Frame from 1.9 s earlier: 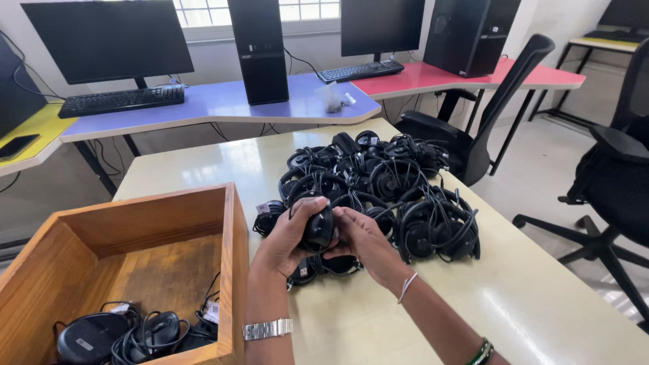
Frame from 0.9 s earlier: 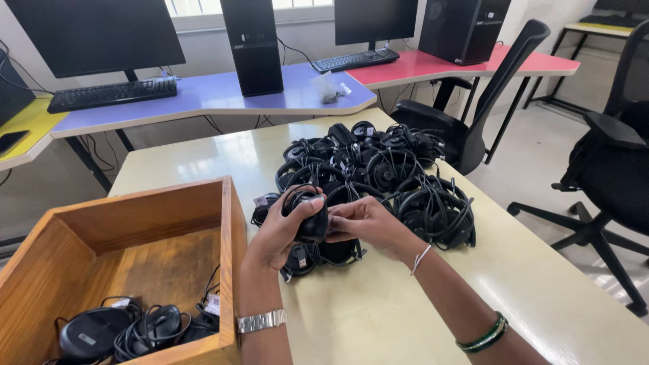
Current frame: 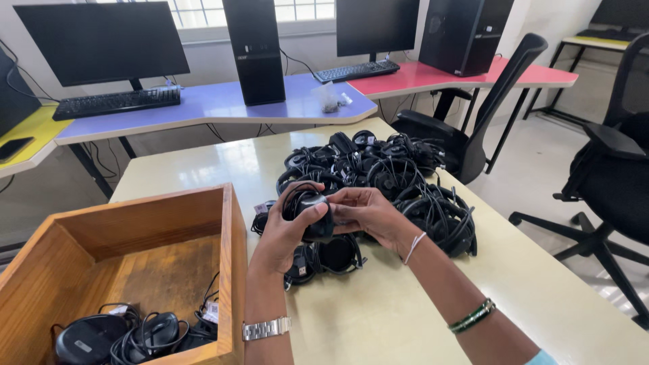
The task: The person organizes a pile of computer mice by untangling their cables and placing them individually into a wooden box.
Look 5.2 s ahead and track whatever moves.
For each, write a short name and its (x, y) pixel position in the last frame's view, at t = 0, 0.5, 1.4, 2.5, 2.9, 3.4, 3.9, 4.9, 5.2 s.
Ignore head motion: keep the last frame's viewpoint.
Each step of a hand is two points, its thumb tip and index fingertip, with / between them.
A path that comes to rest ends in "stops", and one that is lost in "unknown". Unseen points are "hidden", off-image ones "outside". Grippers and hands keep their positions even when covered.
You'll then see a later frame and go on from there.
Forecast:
black mouse with cable wrapped around it: (312, 213) (311, 208) (312, 216) (315, 226) (305, 225) (303, 228) (311, 237) (312, 233) (314, 231)
left hand: (322, 210)/(318, 191) (319, 198)/(313, 185) (322, 208)/(314, 193) (318, 207)/(318, 207) (306, 203)/(310, 205) (302, 205)/(303, 207) (311, 213)/(309, 216) (304, 211)/(310, 217) (305, 212)/(309, 218)
right hand: (333, 207)/(325, 204) (329, 209)/(319, 192) (319, 218)/(311, 206) (325, 221)/(322, 223) (315, 217)/(311, 221) (311, 221)/(307, 223) (319, 233)/(318, 229) (324, 234)/(318, 229) (323, 228)/(319, 228)

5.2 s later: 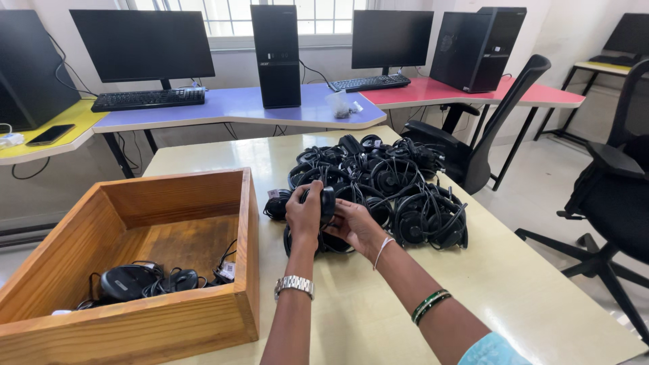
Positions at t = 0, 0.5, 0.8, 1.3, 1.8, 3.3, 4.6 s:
black mouse with cable wrapped around it: (323, 203) (325, 217) (326, 218) (311, 220) (310, 224) (306, 229) (374, 225)
left hand: (317, 183)/(320, 191) (323, 196)/(317, 199) (323, 197)/(318, 199) (300, 203)/(309, 199) (299, 214)/(308, 204) (298, 214)/(305, 209) (303, 218)/(302, 214)
right hand: (331, 202)/(327, 202) (329, 214)/(325, 217) (331, 215)/(322, 215) (320, 220)/(316, 211) (326, 218)/(319, 217) (325, 229)/(321, 222) (371, 234)/(378, 217)

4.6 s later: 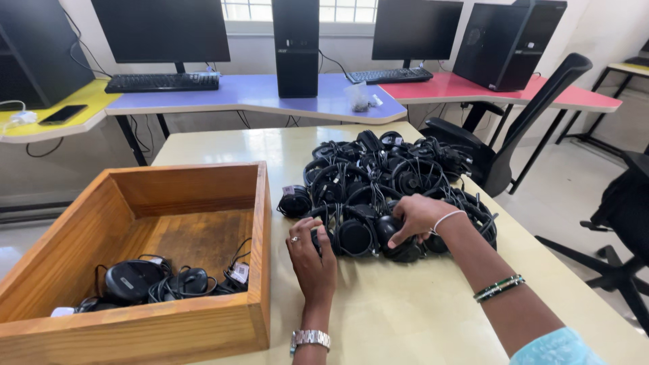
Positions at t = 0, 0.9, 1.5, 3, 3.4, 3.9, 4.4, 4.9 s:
black mouse with loosely coiled, white-tagged USB cable: (193, 281) (193, 281) (193, 281) (190, 194) (197, 187) (194, 183) (287, 144) (328, 181)
left hand: (321, 227)/(319, 222) (319, 230)/(316, 225) (319, 220)/(314, 216) (221, 199)/(168, 182) (207, 190)/(169, 171) (188, 180)/(173, 196) (295, 135)/(273, 147) (319, 178)/(312, 171)
right hand: (392, 246)/(400, 226) (350, 216)/(357, 190) (179, 299)/(166, 254) (204, 181)/(198, 192) (217, 165)/(199, 168) (182, 178)/(193, 163) (307, 133)/(291, 131) (334, 171)/(322, 174)

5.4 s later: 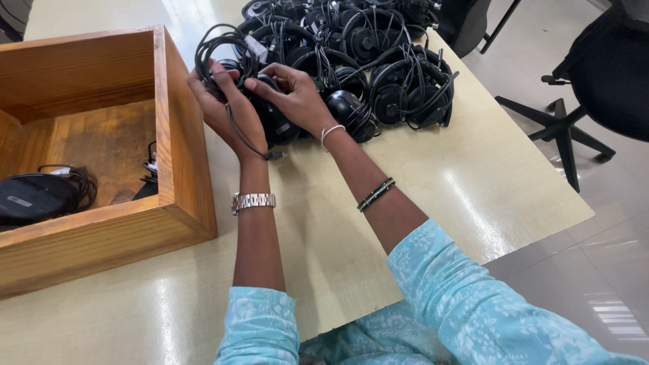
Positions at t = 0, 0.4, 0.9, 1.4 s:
black mouse with loosely coiled, white-tagged USB cable: (269, 101) (293, 122) (357, 73) (456, 49)
left hand: (215, 65)/(216, 62) (249, 95)/(229, 58) (184, 100)/(189, 61) outside
right hand: (250, 85)/(255, 84) (270, 110)/(269, 89) (364, 31)/(351, 30) (491, 21)/(482, 10)

